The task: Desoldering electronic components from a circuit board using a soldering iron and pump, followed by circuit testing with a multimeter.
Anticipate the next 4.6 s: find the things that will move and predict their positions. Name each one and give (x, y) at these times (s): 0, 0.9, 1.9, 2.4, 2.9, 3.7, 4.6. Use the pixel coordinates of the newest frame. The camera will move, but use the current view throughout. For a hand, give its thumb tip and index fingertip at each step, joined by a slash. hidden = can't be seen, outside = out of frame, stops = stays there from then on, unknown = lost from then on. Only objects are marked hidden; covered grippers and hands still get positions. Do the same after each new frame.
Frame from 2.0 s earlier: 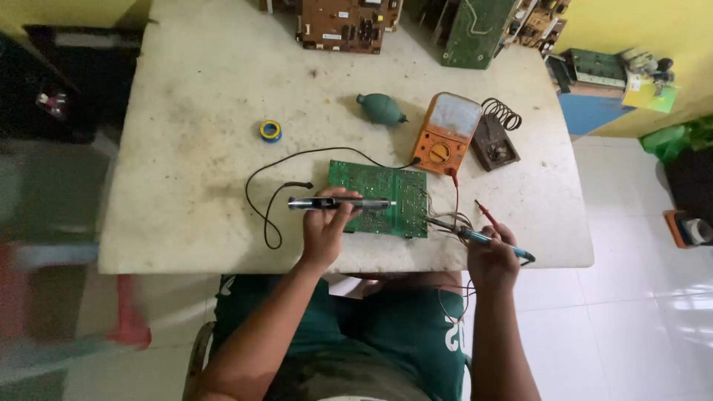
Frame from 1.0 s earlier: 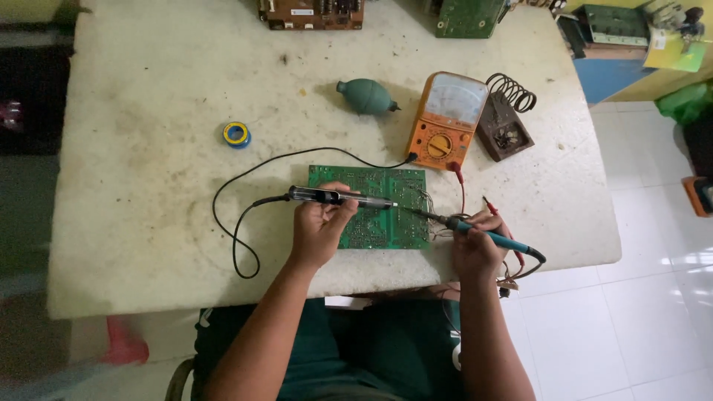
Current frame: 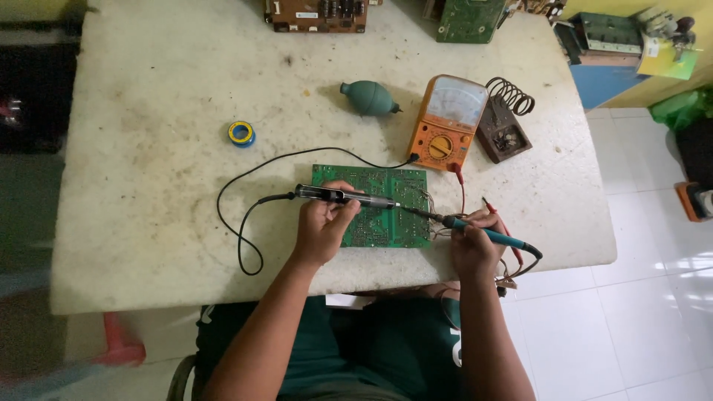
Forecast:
black and silver desoldering pump: (346, 197) (341, 200) (288, 286) (278, 266) (267, 257) (341, 198) (345, 197)
left hand: (357, 205)/(352, 191) (354, 206)/(352, 195) (288, 297)/(307, 295) (294, 269)/(301, 281) (277, 252)/(280, 246) (357, 198)/(351, 192) (357, 199)/(349, 188)

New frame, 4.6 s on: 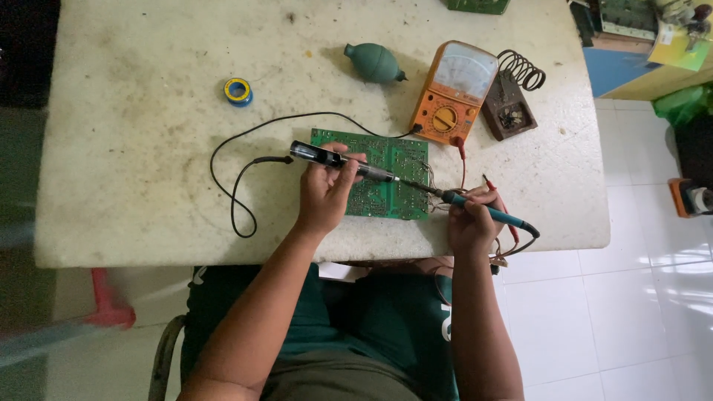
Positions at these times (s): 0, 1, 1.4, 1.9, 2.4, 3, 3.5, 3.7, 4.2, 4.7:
black and silver desoldering pump: (343, 163) (342, 163) (336, 162) (259, 210) (272, 232) (278, 233) (257, 222) (292, 202) (340, 165) (342, 166)
left hand: (356, 164)/(348, 153) (351, 163)/(342, 156) (340, 160)/(334, 154) (277, 211)/(275, 205) (260, 239)/(292, 249) (290, 237)/(298, 249) (274, 229)/(275, 220) (306, 204)/(303, 196) (351, 163)/(348, 159) (354, 164)/(348, 159)

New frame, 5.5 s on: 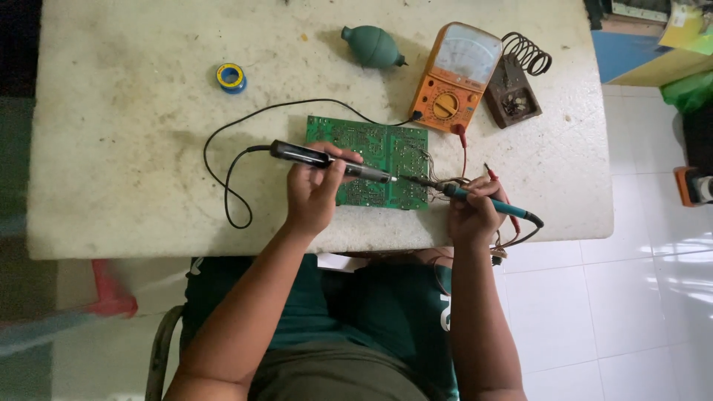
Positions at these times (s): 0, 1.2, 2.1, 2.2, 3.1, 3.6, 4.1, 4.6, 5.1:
black and silver desoldering pump: (333, 164) (263, 221) (217, 224) (211, 222) (252, 209) (250, 210) (253, 209) (253, 210) (203, 260)
teal soldering iron: (467, 197) (467, 197) (415, 179) (415, 180) (417, 189) stops
left hand: (342, 162)/(339, 158) (277, 223)/(281, 238) (237, 228)/(234, 215) (231, 221)/(229, 209) (254, 207)/(253, 200) (256, 208)/(252, 200) (255, 209)/(255, 200) (257, 209)/(258, 200) (219, 254)/(226, 249)
right hand: (468, 201)/(474, 198) (468, 200)/(474, 198) (410, 179)/(412, 176) (414, 181)/(415, 178) (412, 190)/(417, 186) stops

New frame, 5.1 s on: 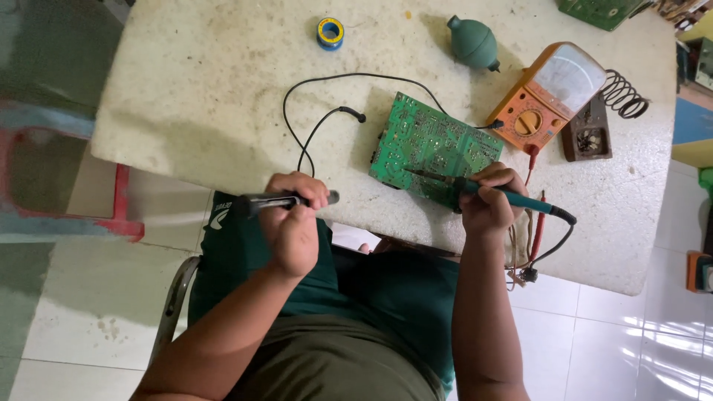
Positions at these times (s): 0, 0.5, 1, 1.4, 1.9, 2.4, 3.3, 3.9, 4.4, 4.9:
black and silver desoldering pump: (286, 202) (312, 208) (307, 210) (292, 189) (319, 173) (321, 165) (325, 171) (315, 180) (303, 193) (321, 200)
left hand: (305, 200)/(308, 198) (307, 219)/(330, 221) (316, 205)/(327, 220) (315, 200)/(314, 188) (326, 176)/(312, 156) (324, 163)/(314, 159) (331, 171)/(320, 164) (322, 178)/(315, 171) (330, 189)/(324, 190) (318, 208)/(337, 217)

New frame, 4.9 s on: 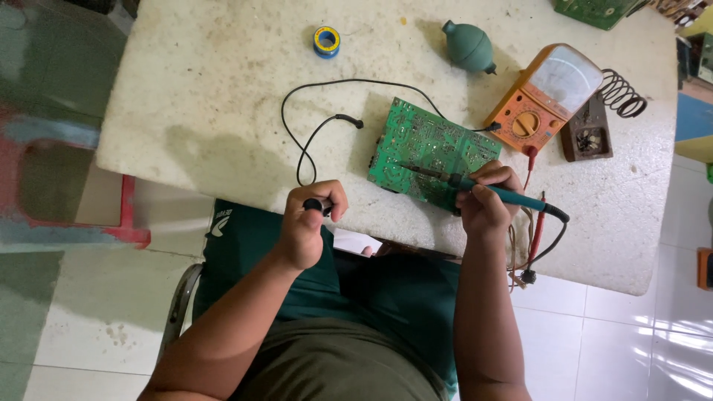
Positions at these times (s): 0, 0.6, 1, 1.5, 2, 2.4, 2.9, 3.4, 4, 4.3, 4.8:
black and silver desoldering pump: (317, 206) (329, 191) (346, 218) (334, 201) (315, 186) (332, 150) (340, 160) (340, 160) (340, 165) (340, 160) (395, 47)
teal soldering iron: (482, 188) (482, 188) (483, 186) (483, 188) (482, 188) (487, 174) (471, 184) (471, 182) (471, 180) (477, 180) (481, 181)
left hand: (314, 215)/(334, 223) (335, 189)/(343, 211) (354, 217)/(356, 230) (348, 204)/(352, 213) (343, 194)/(340, 186) (349, 150)/(340, 143) (353, 161)/(340, 149) (352, 161)/(340, 151) (353, 165)/(343, 157) (366, 158)/(347, 144) (396, 56)/(409, 47)
right hand: (476, 187)/(483, 187) (477, 187)/(484, 185) (477, 187)/(484, 186) (478, 187)/(484, 186) (478, 187)/(483, 184) (470, 168)/(482, 164) (454, 175)/(467, 178) (455, 174)/(466, 176) (456, 173)/(467, 175) (465, 175)/(475, 175) (469, 177)/(479, 176)

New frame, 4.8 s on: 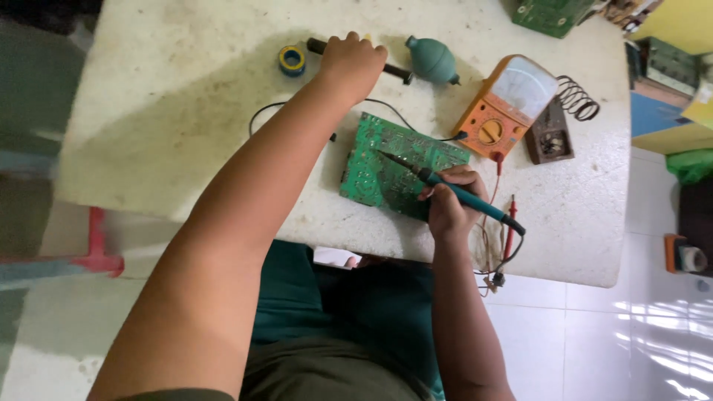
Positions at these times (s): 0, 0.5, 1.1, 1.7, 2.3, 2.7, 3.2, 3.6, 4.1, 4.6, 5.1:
teal soldering iron: (449, 188) (446, 188) (461, 192) (597, 287) (604, 323) (556, 313) (487, 290) (486, 256) (475, 209) (470, 222) (499, 187)
green circuit board with wires: (404, 168) (404, 168) (404, 168) (404, 168) (405, 179) (401, 198) (387, 189) (391, 198) (400, 179) stops
left hand: (360, 70)/(373, 60) (357, 82)/(370, 66) (352, 223)/(352, 206) (388, 235)/(381, 221) (413, 212)/(397, 210) (375, 221)/(378, 195) (367, 165)/(349, 196) (361, 176)/(354, 196) (393, 170)/(374, 179) (388, 185)/(375, 184) (386, 176)/(375, 176)
right hand: (437, 185)/(447, 184) (437, 183)/(444, 182) (462, 193)/(462, 187) (603, 308)/(611, 297) (610, 339)/(620, 331) (563, 328)/(569, 317) (498, 307)/(500, 296) (497, 271)/(506, 266) (489, 224)/(493, 216) (494, 229)/(489, 229) (516, 208)/(512, 192)

